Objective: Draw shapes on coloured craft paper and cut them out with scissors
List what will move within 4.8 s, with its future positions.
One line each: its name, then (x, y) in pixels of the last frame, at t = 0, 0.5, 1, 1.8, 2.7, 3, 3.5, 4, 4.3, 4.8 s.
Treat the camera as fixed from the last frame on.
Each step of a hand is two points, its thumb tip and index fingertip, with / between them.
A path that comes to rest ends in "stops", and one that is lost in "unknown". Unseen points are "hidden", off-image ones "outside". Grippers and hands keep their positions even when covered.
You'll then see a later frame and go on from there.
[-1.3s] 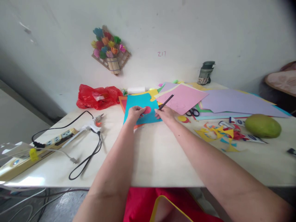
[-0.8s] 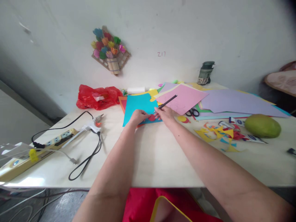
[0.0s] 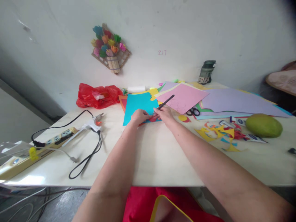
black pencil: (165, 102) (164, 103) (161, 104) (167, 101) (155, 107) stops
left hand: (153, 117)/(148, 118) (153, 118)/(148, 118) (148, 112)/(146, 110) (153, 120)/(151, 117) (151, 124)/(149, 115) unknown
right hand: (153, 109)/(154, 112) (153, 109)/(154, 113) (152, 111)/(152, 113) (154, 106)/(154, 110) (147, 113)/(150, 114) stops

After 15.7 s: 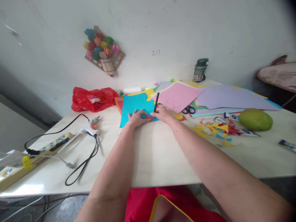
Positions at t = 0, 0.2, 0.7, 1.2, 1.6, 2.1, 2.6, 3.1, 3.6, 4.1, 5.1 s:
right hand: (152, 114)/(154, 116) (152, 114)/(155, 116) (151, 113)/(155, 116) (150, 112)/(153, 115) (148, 113)/(150, 114) (148, 113)/(150, 114) (149, 113)/(150, 114) (150, 113)/(152, 115) (151, 113)/(153, 114) (148, 111)/(149, 113) (144, 114)/(147, 115)

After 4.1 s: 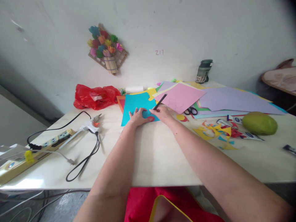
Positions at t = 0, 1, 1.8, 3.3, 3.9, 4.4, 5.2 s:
black pencil: (160, 102) (153, 106) (153, 106) (157, 105) (169, 100) stops
small red paper circle: (151, 119) (150, 119) (150, 119) (151, 119) (151, 119) (155, 116) (145, 107)
left hand: (152, 119)/(146, 111) (152, 120)/(144, 110) (152, 120)/(144, 110) (151, 120)/(143, 111) (153, 120)/(147, 119) (154, 114)/(151, 116) (144, 105)/(142, 108)
right hand: (150, 110)/(151, 112) (146, 113)/(148, 114) (146, 114)/(148, 115) (149, 112)/(151, 113) (159, 105)/(159, 108) (160, 104)/(159, 107) (158, 105)/(157, 108)

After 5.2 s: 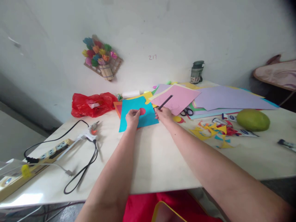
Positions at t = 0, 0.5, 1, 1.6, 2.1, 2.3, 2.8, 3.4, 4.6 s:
black pencil: (165, 102) (164, 99) (158, 107) (150, 104) (154, 95) (159, 94) (165, 96) (164, 101) (156, 106)
small red paper circle: (142, 112) (145, 111) (137, 110) (127, 106) (123, 107) (123, 107) (129, 109) (137, 110) (155, 114)
turquoise paper sheet: (137, 108) (137, 108) (140, 111) (139, 109) (142, 101) (143, 97) (151, 98) (149, 102) (147, 102)
left hand: (141, 109)/(139, 112) (144, 108)/(142, 110) (135, 107)/(134, 109) (125, 105)/(126, 108) (121, 105)/(122, 108) (120, 106)/(121, 109) (127, 108)/(127, 111) (136, 108)/(135, 111) (123, 116)/(120, 116)
right hand: (155, 108)/(154, 111) (159, 109)/(158, 107) (158, 116)/(156, 117) (151, 109)/(153, 111) (155, 101)/(156, 103) (158, 99)/(159, 102) (163, 101)/(164, 104) (163, 104)/(164, 107) (154, 112)/(157, 114)

